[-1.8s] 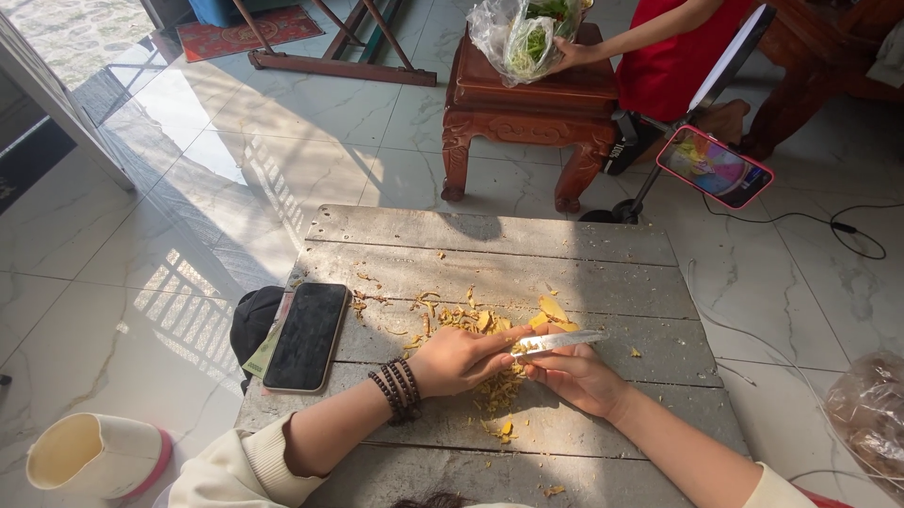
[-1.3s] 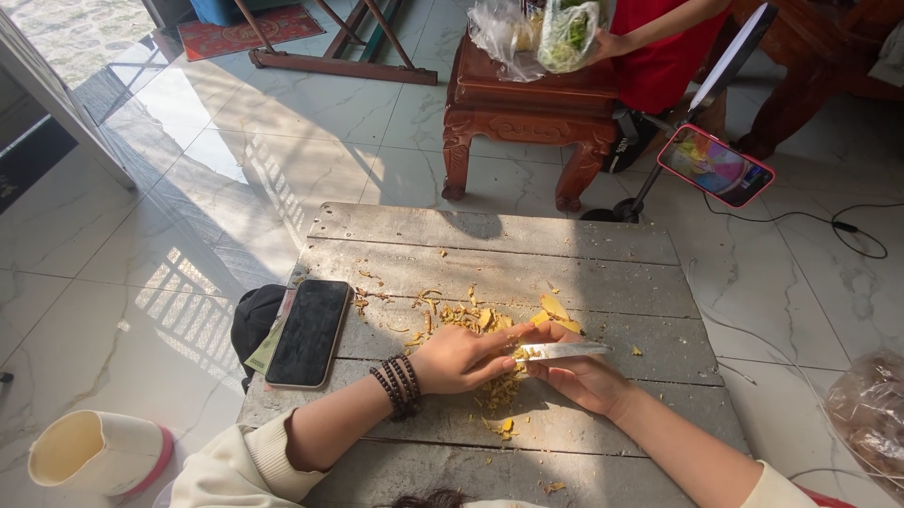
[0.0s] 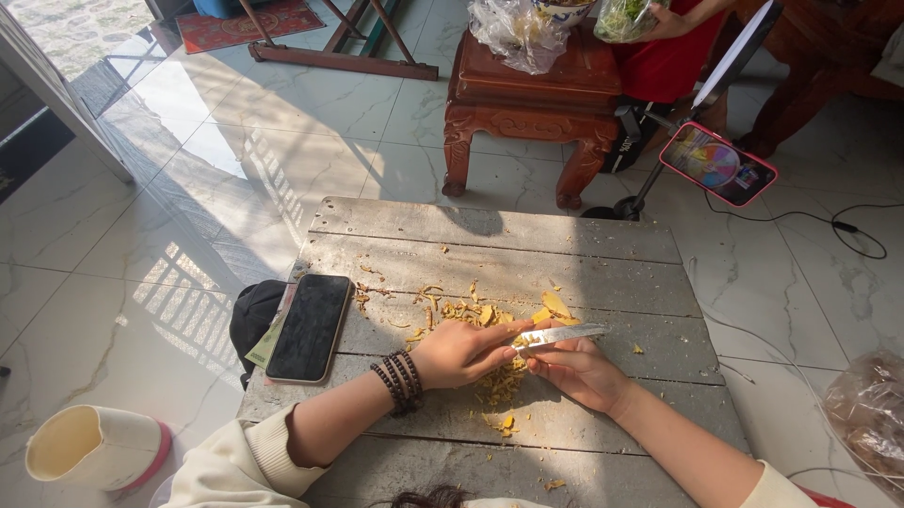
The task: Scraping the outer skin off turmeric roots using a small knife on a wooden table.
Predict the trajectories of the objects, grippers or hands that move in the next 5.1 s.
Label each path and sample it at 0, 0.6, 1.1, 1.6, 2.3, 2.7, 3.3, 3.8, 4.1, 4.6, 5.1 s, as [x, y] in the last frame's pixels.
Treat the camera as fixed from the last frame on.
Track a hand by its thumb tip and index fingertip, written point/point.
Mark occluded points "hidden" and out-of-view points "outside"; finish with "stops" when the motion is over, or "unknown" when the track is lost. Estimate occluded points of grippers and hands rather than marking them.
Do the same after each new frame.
right hand: [539, 352]/[536, 329] [538, 352]/[533, 328] [535, 351]/[531, 334] [535, 355]/[545, 356] [536, 353]/[531, 342] [534, 354]/[538, 353] [535, 356]/[535, 355] [537, 355]/[538, 351] [555, 353]/[536, 334] [544, 351]/[535, 334] [539, 357]/[533, 348]

